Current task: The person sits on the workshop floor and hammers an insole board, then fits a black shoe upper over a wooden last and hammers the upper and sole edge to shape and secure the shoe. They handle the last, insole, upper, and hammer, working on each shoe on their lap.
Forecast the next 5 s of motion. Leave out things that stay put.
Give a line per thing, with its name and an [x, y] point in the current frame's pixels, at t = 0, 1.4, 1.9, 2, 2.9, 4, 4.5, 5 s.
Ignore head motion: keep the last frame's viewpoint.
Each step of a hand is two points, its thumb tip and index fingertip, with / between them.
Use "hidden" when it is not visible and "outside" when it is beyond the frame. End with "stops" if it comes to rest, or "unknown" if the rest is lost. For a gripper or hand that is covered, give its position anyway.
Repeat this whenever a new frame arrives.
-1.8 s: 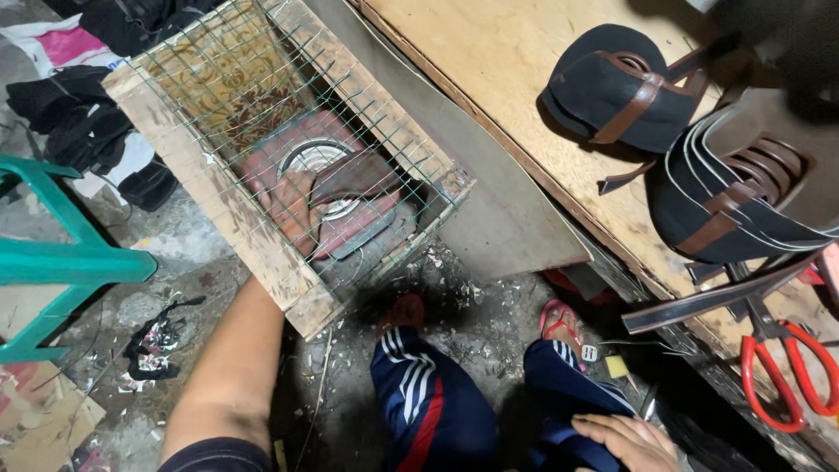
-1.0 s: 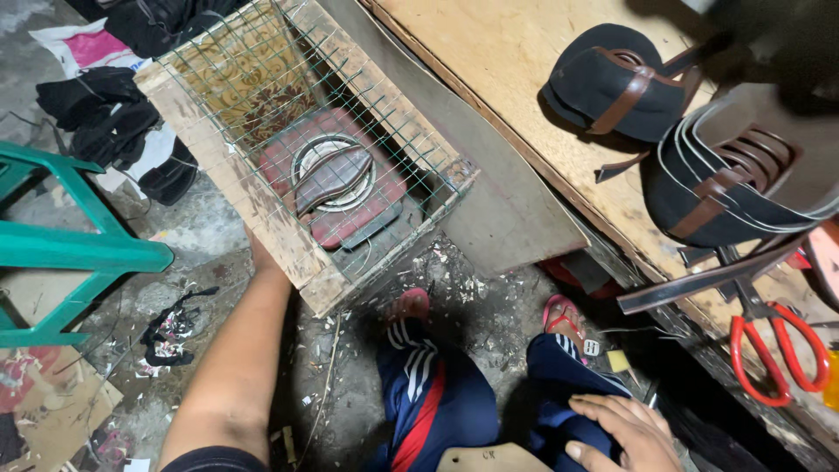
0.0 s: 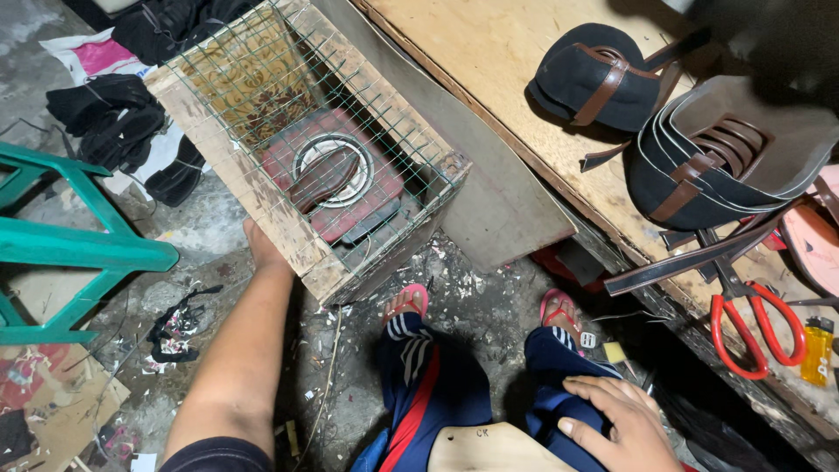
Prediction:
pink and brown insole board: [319, 180] [615, 444] [556, 454] [555, 464] [553, 454] outside stops
wooden shoe last: [492, 450] [515, 424] [517, 383] [520, 388] [458, 389] [517, 398] [514, 393] [494, 391]
left hand: [284, 209]/[279, 206] [473, 416]/[479, 391] [491, 428]/[484, 384] [495, 432]/[488, 388] [487, 458]/[496, 388] [485, 444]/[487, 409] [492, 458]/[470, 402] [488, 444]/[459, 401]
right hand: [569, 425]/[569, 381] outside/[715, 442] outside/[689, 448] outside/[622, 452] outside/[553, 432] outside/[555, 460] stops

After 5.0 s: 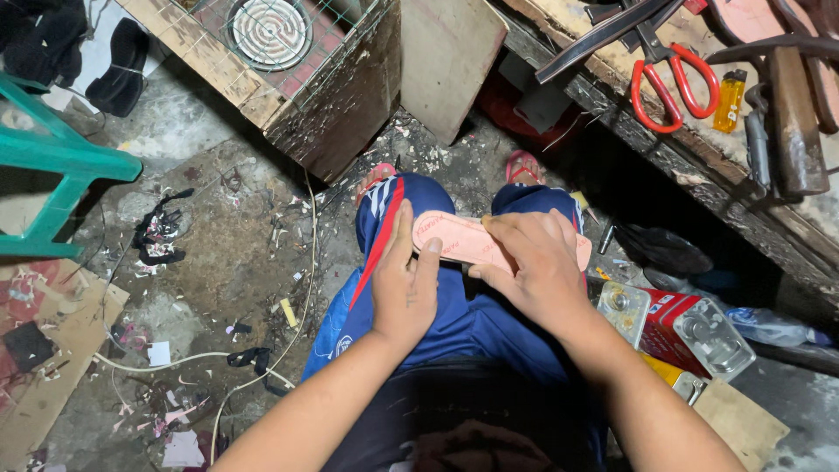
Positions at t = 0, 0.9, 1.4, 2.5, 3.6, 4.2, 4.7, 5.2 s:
pink and brown insole board: [485, 244] [488, 238] [487, 242] [460, 270] [479, 253] [481, 237] stops
wooden shoe last: [446, 222] [417, 229] hidden [463, 237] [475, 229] [467, 218] [408, 235] [436, 234]
left hand: [435, 239]/[403, 203] [437, 255]/[437, 200] [443, 226]/[443, 207] [377, 252]/[388, 226] [404, 241]/[405, 221] [434, 221]/[427, 207] [442, 262]/[441, 210] [437, 268]/[437, 218]
right hand: [472, 275]/[487, 226] [485, 272]/[489, 220] [481, 277]/[490, 222] [540, 290]/[564, 277] [574, 254]/[585, 228] [470, 273]/[479, 215] [474, 277]/[481, 219] [473, 278]/[476, 221]

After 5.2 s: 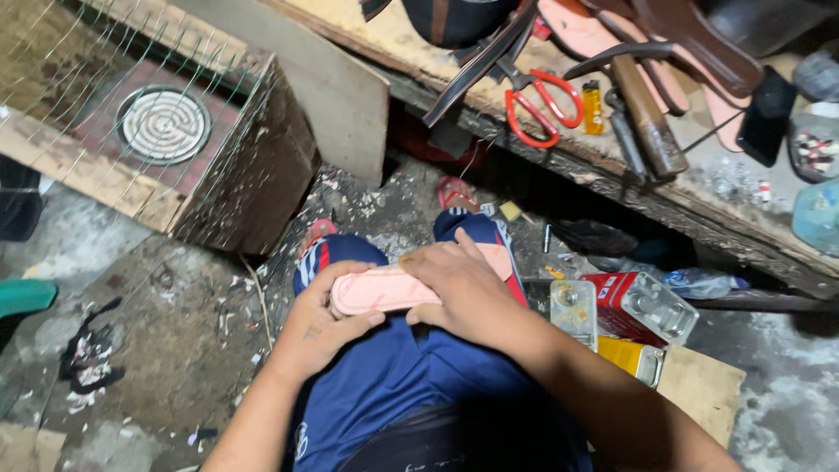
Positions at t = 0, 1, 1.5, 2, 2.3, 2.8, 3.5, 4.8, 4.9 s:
pink and brown insole board: [409, 283] [425, 292] [427, 291] [430, 292] [428, 288] [451, 280] [445, 287] stops
wooden shoe last: [368, 287] [418, 270] [419, 270] [422, 271] [421, 268] hidden hidden hidden hidden
right hand: [413, 322]/[401, 266] [525, 60]/[535, 59] [525, 61]/[533, 64] [519, 54]/[539, 56] [547, 49]/[548, 42] [371, 305]/[369, 300] [357, 310]/[359, 303] [345, 326]/[340, 316] [344, 323]/[339, 315]

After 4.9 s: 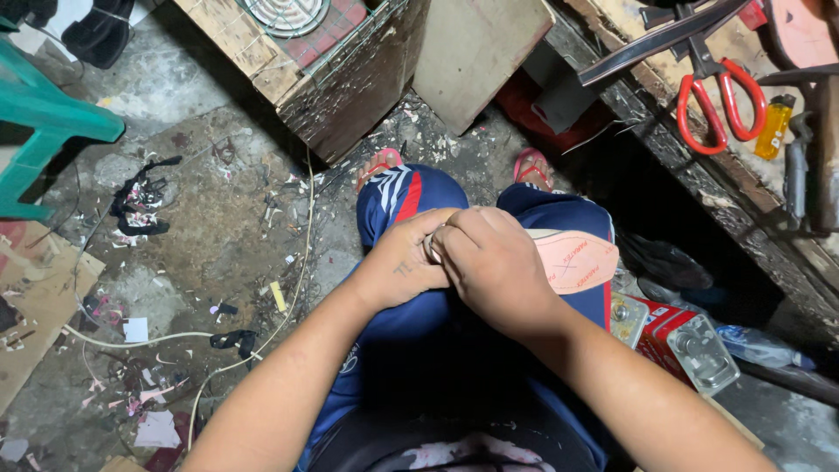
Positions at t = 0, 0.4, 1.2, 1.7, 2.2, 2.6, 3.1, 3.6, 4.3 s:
pink and brown insole board: [551, 258] [555, 254] [519, 248] [521, 243] [540, 248] [513, 247] [529, 245] [518, 239] [562, 247]
wooden shoe last: hidden hidden [519, 225] [519, 221] hidden hidden hidden hidden [568, 281]
wooden-handled hammer: [830, 147] [830, 147] outside [838, 146] [498, 263] [545, 270] [492, 257] [612, 239] outside
left hand: [464, 276]/[470, 223] [459, 269]/[476, 219] [460, 269]/[466, 216] [466, 263]/[470, 210] [465, 257]/[476, 215] [464, 259]/[471, 207] [462, 257]/[471, 212] [467, 255]/[469, 202] [540, 292]/[567, 208]
right hand: [436, 255]/[438, 246] [443, 240]/[446, 236] [811, 161]/outside [763, 205]/[780, 197] [495, 302]/[503, 268] [516, 303]/[527, 256] [496, 305]/[498, 272] [579, 285]/[592, 279] [801, 218]/outside

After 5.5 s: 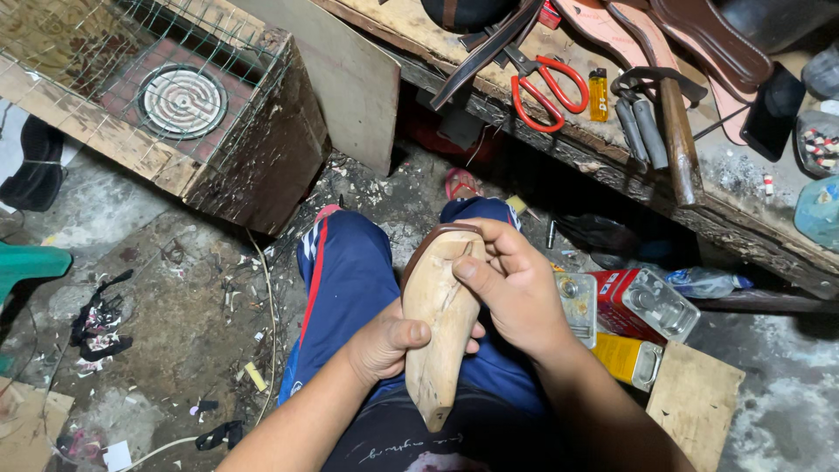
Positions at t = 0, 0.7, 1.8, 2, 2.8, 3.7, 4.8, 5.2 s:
pink and brown insole board: [417, 254] [436, 254] [429, 260] stops
wooden shoe last: [440, 328] [452, 284] hidden hidden hidden hidden hidden hidden
red-handled scissors: [532, 73] [532, 73] [532, 73] [534, 78] [619, 115] [711, 127] stops
left hand: [423, 328]/[470, 291] [429, 285]/[426, 243] [477, 302]/[483, 267] [476, 301]/[481, 267] [477, 300]/[482, 266] [476, 302]/[482, 266] [473, 302]/[479, 266] [481, 279]/[480, 263]
right hand: [462, 264]/[457, 232] [508, 289]/[508, 249] [532, 173]/[549, 137] [537, 118]/[561, 93] [641, 150]/[640, 137] [573, 112]/[580, 106] [565, 68]/[570, 64] [517, 228]/[521, 217]

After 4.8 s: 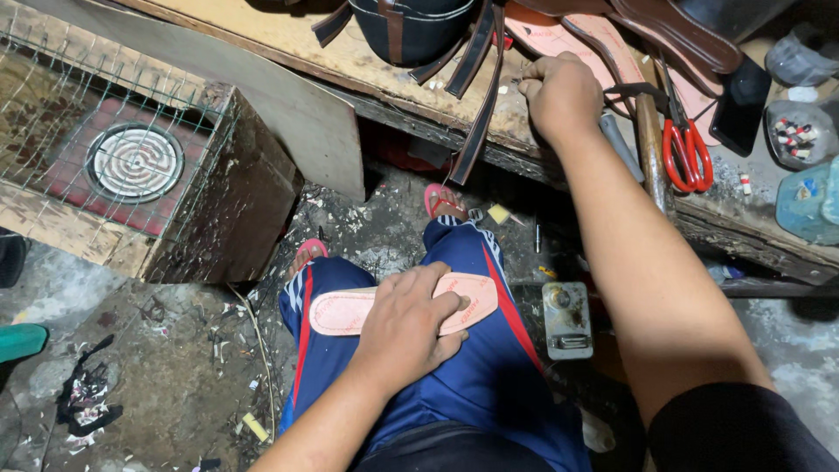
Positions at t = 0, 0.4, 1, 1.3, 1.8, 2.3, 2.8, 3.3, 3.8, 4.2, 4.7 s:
wooden-handled hammer: [649, 142] [649, 142] [649, 142] [649, 142] [649, 142] [658, 136] [703, 175] [553, 370] [538, 359] [528, 337] [525, 336]
left hand: [459, 344]/[460, 307] [463, 321]/[461, 303] [460, 318]/[449, 301] [457, 321]/[454, 299] [463, 309]/[460, 308] [463, 309]/[458, 307] [463, 307]/[457, 305] [462, 307]/[455, 306] [461, 307]/[453, 306] [466, 343]/[454, 310] [459, 342]/[452, 301]
right hand: [524, 81]/[529, 76] [495, 257]/[498, 245] [473, 302]/[476, 295] [470, 305]/[474, 298] [494, 308]/[489, 292] [651, 182]/[693, 178] [650, 244]/[686, 236] [534, 381]/[529, 341] [514, 374]/[512, 360] [518, 359]/[517, 357] [515, 358]/[516, 353]

